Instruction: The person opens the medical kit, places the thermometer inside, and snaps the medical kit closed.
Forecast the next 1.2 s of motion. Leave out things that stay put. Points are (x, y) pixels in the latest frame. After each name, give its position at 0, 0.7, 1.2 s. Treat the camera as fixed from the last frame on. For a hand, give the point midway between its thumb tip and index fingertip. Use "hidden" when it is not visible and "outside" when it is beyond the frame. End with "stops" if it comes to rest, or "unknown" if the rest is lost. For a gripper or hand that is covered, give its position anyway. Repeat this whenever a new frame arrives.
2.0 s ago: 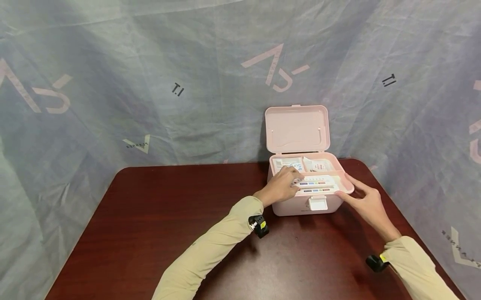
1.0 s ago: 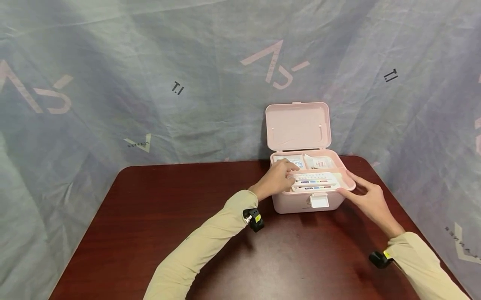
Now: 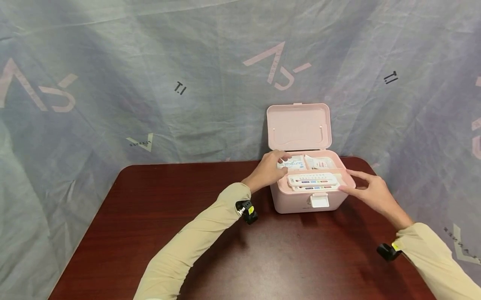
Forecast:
left hand: (289, 163) (281, 152) (274, 142)
right hand: (345, 180) (347, 168) (344, 153)

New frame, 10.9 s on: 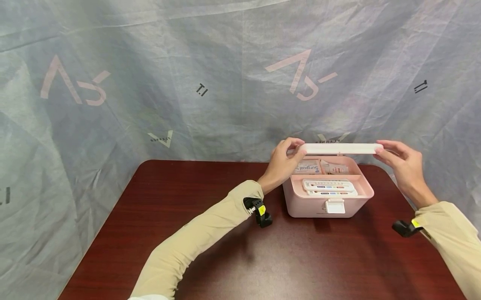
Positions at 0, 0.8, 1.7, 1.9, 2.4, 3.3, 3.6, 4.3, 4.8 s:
left hand: (306, 147) (307, 154) (306, 161) (307, 163) (307, 167) (306, 173) (306, 176) (306, 179) (306, 182)
right hand: (378, 146) (379, 154) (378, 158) (378, 160) (377, 165) (375, 171) (375, 173) (374, 177) (373, 180)

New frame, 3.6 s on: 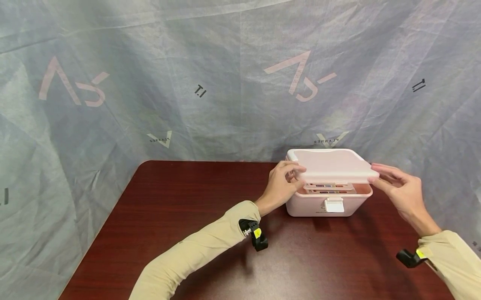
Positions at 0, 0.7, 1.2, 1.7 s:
right hand: (374, 173) (373, 176) (371, 180) (369, 184)

